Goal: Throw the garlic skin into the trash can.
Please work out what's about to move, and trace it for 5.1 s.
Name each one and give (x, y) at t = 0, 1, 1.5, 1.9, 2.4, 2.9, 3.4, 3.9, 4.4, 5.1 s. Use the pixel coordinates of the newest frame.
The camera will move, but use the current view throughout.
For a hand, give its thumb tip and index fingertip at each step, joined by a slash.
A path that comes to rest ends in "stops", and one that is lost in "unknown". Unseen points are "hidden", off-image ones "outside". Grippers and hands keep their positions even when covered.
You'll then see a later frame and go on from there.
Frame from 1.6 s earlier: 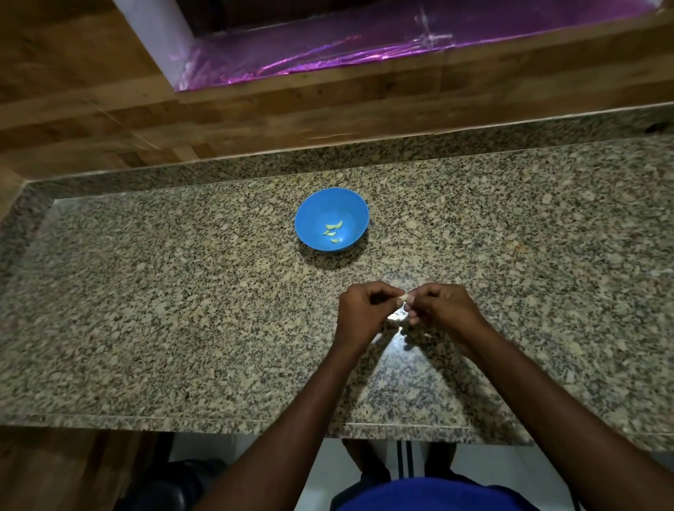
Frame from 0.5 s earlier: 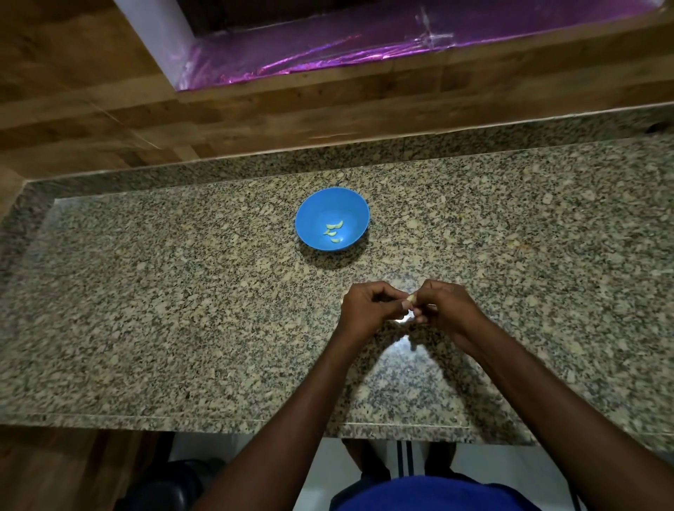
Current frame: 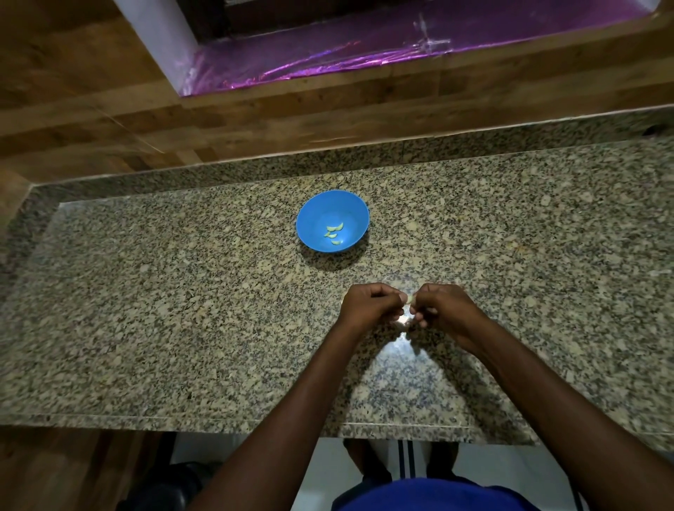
small garlic clove: (409, 299) (399, 304) (404, 303) (405, 299) (402, 295) (400, 292) stops
left hand: (404, 300)/(402, 300) (394, 305)/(399, 302) (400, 303)/(399, 300) (401, 303)/(403, 301) (395, 302)/(400, 297) (395, 284)/(398, 290) (381, 313)/(388, 305) (383, 328)/(392, 312) (391, 319)/(397, 311) (419, 330)/(429, 323)
right hand: (416, 306)/(416, 308) (414, 316)/(416, 325) (407, 302)/(410, 306) (410, 300)/(410, 297) (413, 309)/(406, 305) (419, 310)/(419, 311) (442, 301)/(432, 296) (456, 291)/(440, 284) (448, 311)/(440, 310) (479, 329)/(471, 317)

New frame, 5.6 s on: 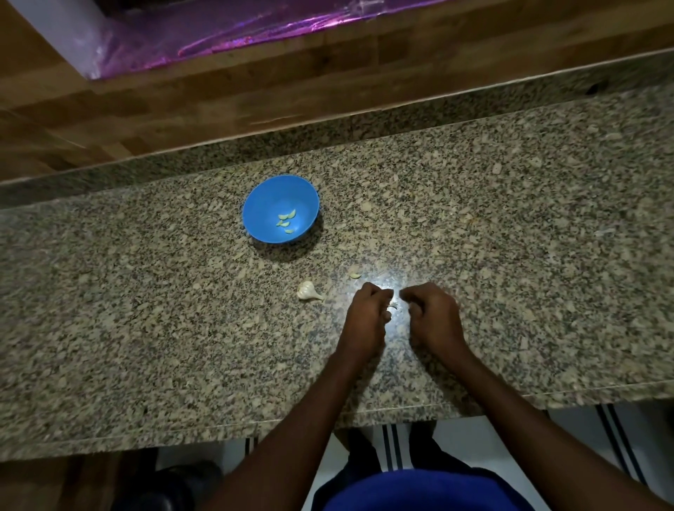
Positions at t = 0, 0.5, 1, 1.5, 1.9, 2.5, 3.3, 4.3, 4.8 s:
garlic skin scraps: (392, 307) (392, 307) (392, 307) (392, 307) (339, 327) (267, 356) outside outside hidden
left hand: (384, 309)/(394, 303) (399, 313)/(400, 312) (352, 306)/(360, 306) (339, 312)/(345, 309) (334, 304)/(339, 302) (299, 331)/(299, 326) outside outside outside
right hand: (419, 307)/(405, 298) (425, 299)/(415, 290) (397, 319)/(399, 316) (387, 322)/(377, 319) (364, 297)/(360, 295) (354, 310)/(350, 317) outside outside outside

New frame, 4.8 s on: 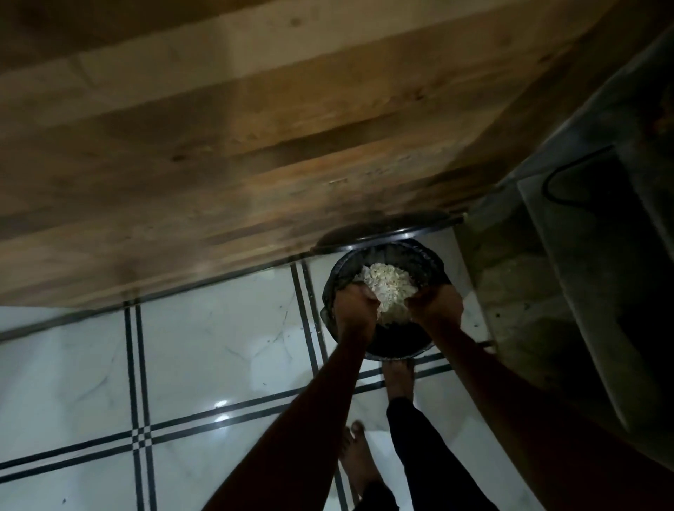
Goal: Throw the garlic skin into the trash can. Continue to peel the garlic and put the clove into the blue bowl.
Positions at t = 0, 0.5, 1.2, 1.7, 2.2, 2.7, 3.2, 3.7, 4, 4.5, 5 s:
left hand: (367, 306)/(374, 302) (394, 298)/(401, 294) unknown
right hand: (407, 300)/(422, 295) (414, 307)/(418, 310) unknown

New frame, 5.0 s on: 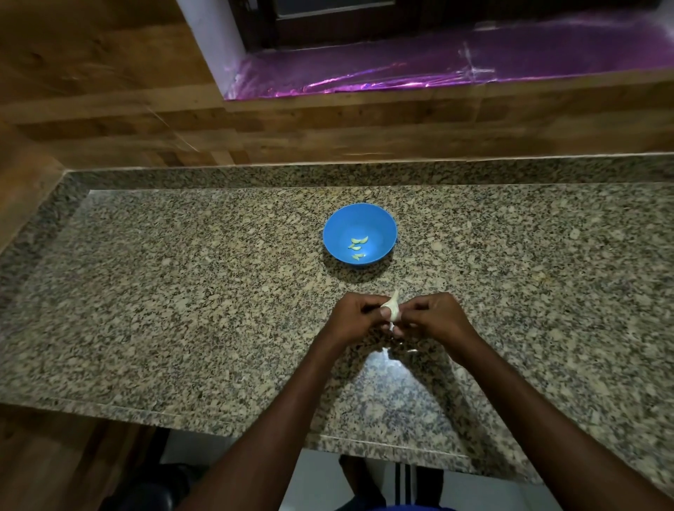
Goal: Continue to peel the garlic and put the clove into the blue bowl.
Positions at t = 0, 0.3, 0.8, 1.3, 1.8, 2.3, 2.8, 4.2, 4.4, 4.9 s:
white garlic bulb: (392, 309) (389, 307) (386, 307) (387, 303) (390, 304) (392, 302) (389, 305) (371, 299) (365, 296) (362, 300)
small garlic clove: hidden hidden hidden hidden hidden hidden hidden (400, 317) (408, 323) (413, 324)
left hand: (385, 313)/(391, 305) (383, 314)/(389, 303) (377, 307)/(386, 299) (386, 314)/(388, 294) (386, 314)/(387, 297) (387, 312)/(388, 297) (391, 317)/(391, 299) (371, 306)/(374, 289) (358, 312)/(355, 285) (382, 356)/(382, 326)
right hand: (396, 318)/(396, 317) (392, 315)/(394, 318) (393, 314)/(391, 314) (394, 313)/(390, 314) (398, 308)/(390, 309) (398, 309)/(389, 309) (395, 309)/(388, 309) (407, 324)/(407, 320) (410, 319)/(412, 324) (411, 328)/(418, 329)

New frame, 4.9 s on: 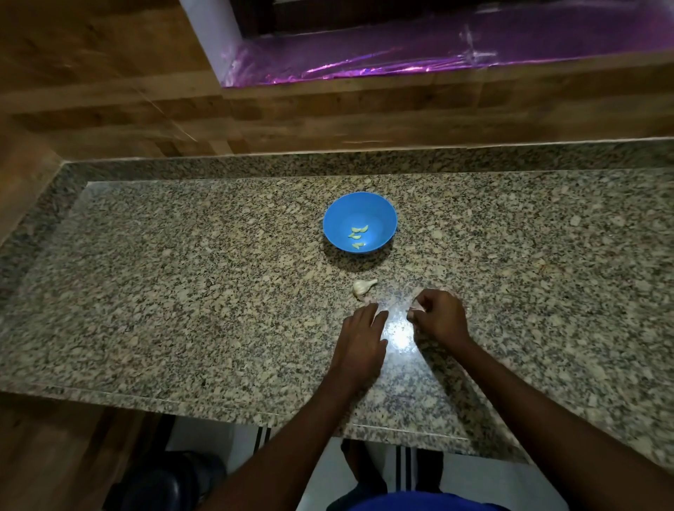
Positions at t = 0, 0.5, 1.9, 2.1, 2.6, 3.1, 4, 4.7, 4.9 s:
small garlic clove: (413, 311) hidden (430, 303) (429, 305) (427, 310) (425, 315) (419, 311) (417, 315) (411, 314)
left hand: (383, 343)/(383, 314) (386, 342)/(387, 307) (387, 344)/(386, 305) (387, 344)/(386, 305) (386, 345)/(386, 305) (417, 316)/(414, 320) (408, 308)/(412, 325) (405, 309)/(407, 326) (402, 306)/(404, 322)
right hand: (411, 315)/(418, 316) (428, 326)/(422, 326) (429, 318)/(441, 315) (428, 315)/(430, 311) (421, 317)/(420, 310) (429, 319)/(433, 317) (426, 310)/(434, 317) (422, 309)/(429, 324) (420, 315)/(421, 324)

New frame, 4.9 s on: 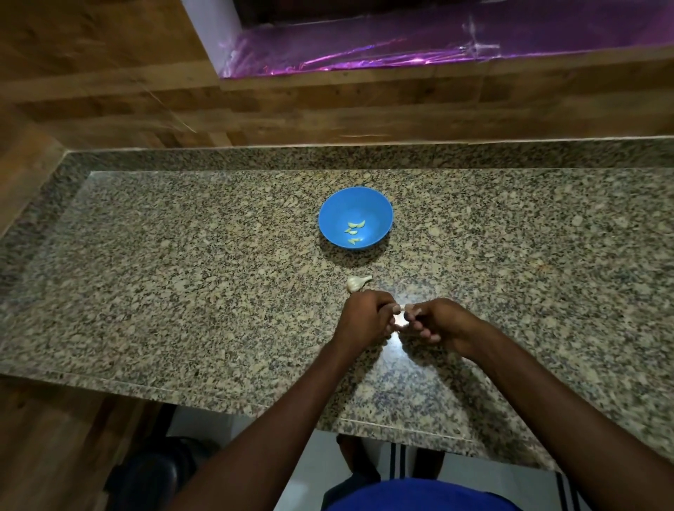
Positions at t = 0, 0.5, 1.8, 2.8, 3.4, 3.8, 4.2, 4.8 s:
left hand: (394, 304)/(395, 319) (396, 307)/(394, 300) (393, 310)/(397, 307) (396, 310)/(398, 313) (387, 313)/(392, 309) (392, 312)/(394, 309) (391, 303)/(394, 300) (395, 306)/(396, 299)
right hand: (411, 313)/(411, 322) (407, 309)/(405, 315) (406, 320)/(405, 321) (410, 315)/(417, 326) (408, 321)/(404, 324) (396, 311)/(399, 318) (404, 310)/(402, 319) (402, 316)/(401, 318)

